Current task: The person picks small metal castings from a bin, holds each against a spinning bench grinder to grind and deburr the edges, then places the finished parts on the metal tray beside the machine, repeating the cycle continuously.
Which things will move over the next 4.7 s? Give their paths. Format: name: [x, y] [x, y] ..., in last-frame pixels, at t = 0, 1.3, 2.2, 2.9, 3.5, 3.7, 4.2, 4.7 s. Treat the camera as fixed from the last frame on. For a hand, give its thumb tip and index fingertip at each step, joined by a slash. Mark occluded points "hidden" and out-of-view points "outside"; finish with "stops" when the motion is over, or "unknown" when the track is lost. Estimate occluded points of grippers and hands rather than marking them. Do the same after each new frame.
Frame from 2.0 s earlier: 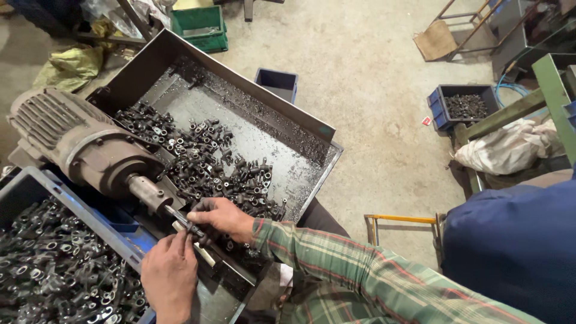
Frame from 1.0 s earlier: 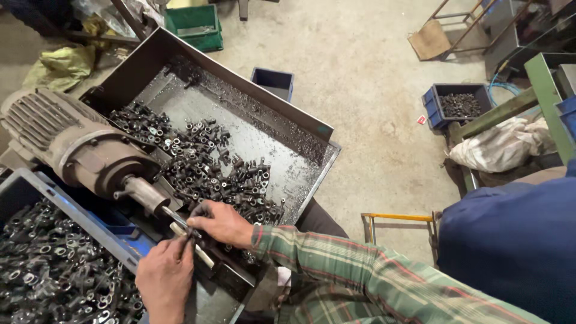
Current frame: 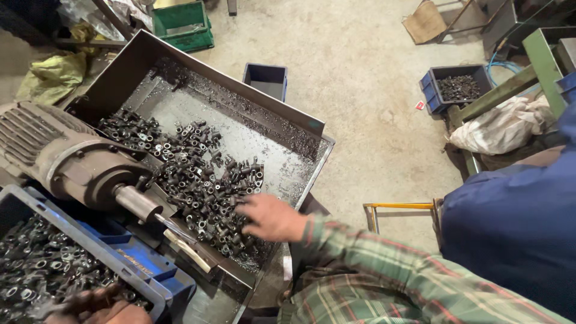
small dark metal casting: [241, 214] [198, 239] [191, 239] [190, 240] [191, 242] [188, 239] [191, 236] [198, 246]
left hand: [106, 265]/[111, 262] [190, 249]/[183, 241] [189, 249]/[180, 242] [183, 250]/[180, 243] [187, 247]/[180, 241] [184, 247]/[179, 243] [192, 246]/[184, 246] [199, 253]/[195, 250]
right hand: [245, 230]/[238, 211] [207, 236]/[194, 229] [203, 234]/[188, 228] [185, 233]/[188, 224] [182, 225]/[186, 225] [183, 227]/[186, 224] [188, 229]/[194, 221] [238, 215]/[239, 218]

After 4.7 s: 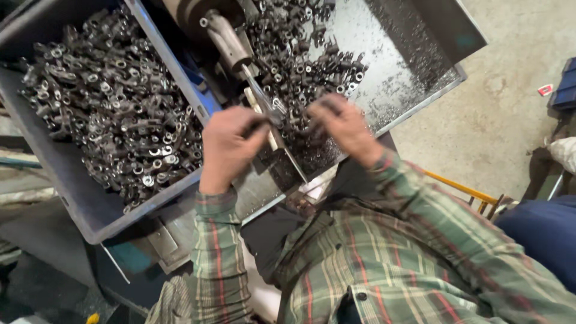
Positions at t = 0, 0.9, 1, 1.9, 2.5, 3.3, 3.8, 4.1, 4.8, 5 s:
small dark metal casting: [315, 128] [288, 122] [280, 118] [255, 123] [252, 114] hidden hidden hidden hidden hidden
small dark metal casting: hidden hidden hidden hidden hidden hidden [358, 74] [358, 77] [272, 126] [265, 124]
left hand: [266, 128]/[263, 123] [295, 141]/[263, 114] [286, 133]/[264, 115] [242, 130]/[237, 116] [242, 126]/[237, 117] [193, 117]/[206, 109] [228, 110]/[223, 99] [273, 122]/[255, 106] [275, 139]/[258, 119] [267, 135]/[251, 118]
right hand: [314, 110]/[310, 114] [304, 110]/[299, 104] [293, 110]/[289, 103] [258, 110]/[259, 107] [254, 96]/[254, 97] [352, 80]/[335, 87] [365, 82]/[363, 67] [362, 83]/[360, 72] [280, 117]/[282, 112] [271, 114]/[271, 111]

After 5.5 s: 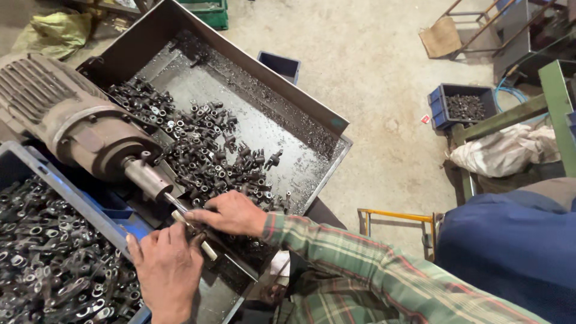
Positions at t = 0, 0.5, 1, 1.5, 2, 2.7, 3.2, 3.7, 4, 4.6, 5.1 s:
small dark metal casting: [195, 229] [193, 219] [185, 218] [200, 229] hidden hidden hidden hidden hidden hidden hidden
small dark metal casting: hidden hidden hidden hidden hidden [270, 173] [257, 182] [230, 217] [221, 221] [204, 207] [219, 225]
left hand: [196, 240]/[180, 229] [191, 233]/[182, 225] [186, 231]/[176, 229] [196, 239]/[187, 232] [75, 249]/[82, 235] [159, 231]/[155, 229] [170, 225]/[165, 226] [217, 227]/[189, 217] [228, 236]/[193, 215] [191, 221]/[186, 212] [215, 239]/[206, 237]
right hand: [192, 217]/[209, 220] [186, 201]/[190, 225] [179, 203]/[178, 220] [190, 209]/[197, 233] [260, 178]/[266, 174] [273, 181]/[267, 169] [254, 189]/[260, 178] [247, 204]/[240, 198] [230, 211]/[223, 204] [214, 197]/[208, 191] [230, 218]/[223, 206]

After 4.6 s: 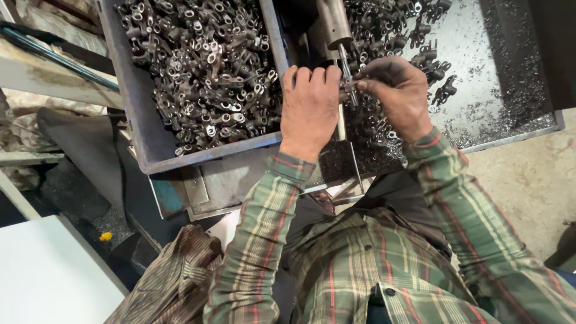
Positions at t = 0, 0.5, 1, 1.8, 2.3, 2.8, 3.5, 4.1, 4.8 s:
small dark metal casting: [349, 86] [350, 113] hidden hidden hidden hidden hidden hidden hidden
small dark metal casting: hidden hidden [443, 82] [355, 114] [350, 113] [358, 110] [356, 89] hidden hidden
small dark metal casting: hidden hidden hidden hidden hidden hidden hidden [397, 123] [355, 118]
left hand: [331, 91]/[333, 80] [340, 123]/[334, 116] [268, 75]/[280, 70] [354, 131]/[337, 91] [339, 119]/[337, 91] [349, 117]/[344, 98] [337, 96]/[339, 87] [295, 78]/[299, 70] [352, 134]/[344, 111]
right hand: [362, 84]/[363, 73] [362, 114]/[363, 98] [453, 95]/[442, 83] [372, 111]/[368, 104] [363, 109]/[358, 103] [377, 113]/[373, 97] [373, 90]/[370, 80] [397, 133]/[398, 118] [370, 117]/[367, 109]

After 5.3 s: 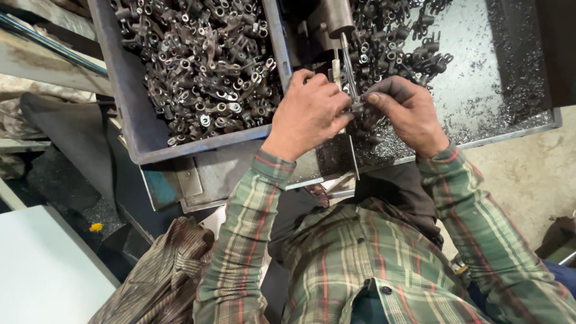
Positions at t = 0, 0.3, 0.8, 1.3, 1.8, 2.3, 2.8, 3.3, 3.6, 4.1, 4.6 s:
small dark metal casting: [357, 107] [355, 102] [355, 84] [346, 75] hidden hidden hidden hidden hidden hidden hidden
small dark metal casting: hidden hidden hidden hidden [416, 129] [422, 132] [356, 106] [354, 91] [355, 85] [348, 82] [350, 112]
left hand: [349, 120]/[339, 107] [347, 114]/[338, 103] [338, 96]/[338, 87] [335, 88]/[331, 87] [262, 57]/[272, 47] [348, 94]/[334, 80] [355, 125]/[337, 85] [342, 97]/[342, 83] [341, 94]/[340, 82] [340, 93]/[334, 88] [341, 117]/[334, 107]
right hand: [373, 97]/[369, 95] [370, 92]/[370, 95] [370, 64]/[359, 82] [357, 64]/[353, 81] [427, 135]/[425, 120] [438, 138]/[434, 128] [374, 103]/[369, 98] [369, 91]/[366, 86] [370, 86]/[369, 77] [364, 81]/[364, 79] [367, 112]/[365, 98]

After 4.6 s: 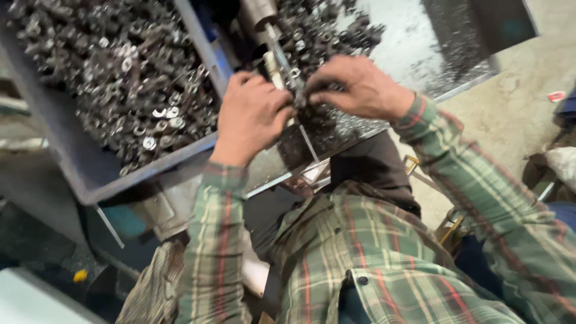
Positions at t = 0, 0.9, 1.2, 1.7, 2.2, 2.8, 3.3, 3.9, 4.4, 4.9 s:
small dark metal casting: hidden [310, 107] [318, 103] [311, 97] [298, 85] [288, 83] [288, 92] [285, 82] [290, 69] [315, 88]
left hand: [292, 109]/[283, 100] [297, 112]/[283, 88] [305, 115]/[290, 88] [302, 109]/[286, 78] [297, 102]/[286, 76] [289, 104]/[281, 82] [289, 106]/[280, 91] [283, 94]/[276, 82] [276, 87]/[279, 79] [299, 96]/[294, 85]
right hand: [317, 98]/[312, 84] [326, 109]/[314, 97] [326, 89]/[321, 91] [321, 78]/[318, 79] [306, 71]/[314, 80] [291, 68]/[298, 86] [292, 71]/[296, 89] [290, 56]/[292, 87] [294, 52]/[291, 58] [339, 66]/[321, 87]

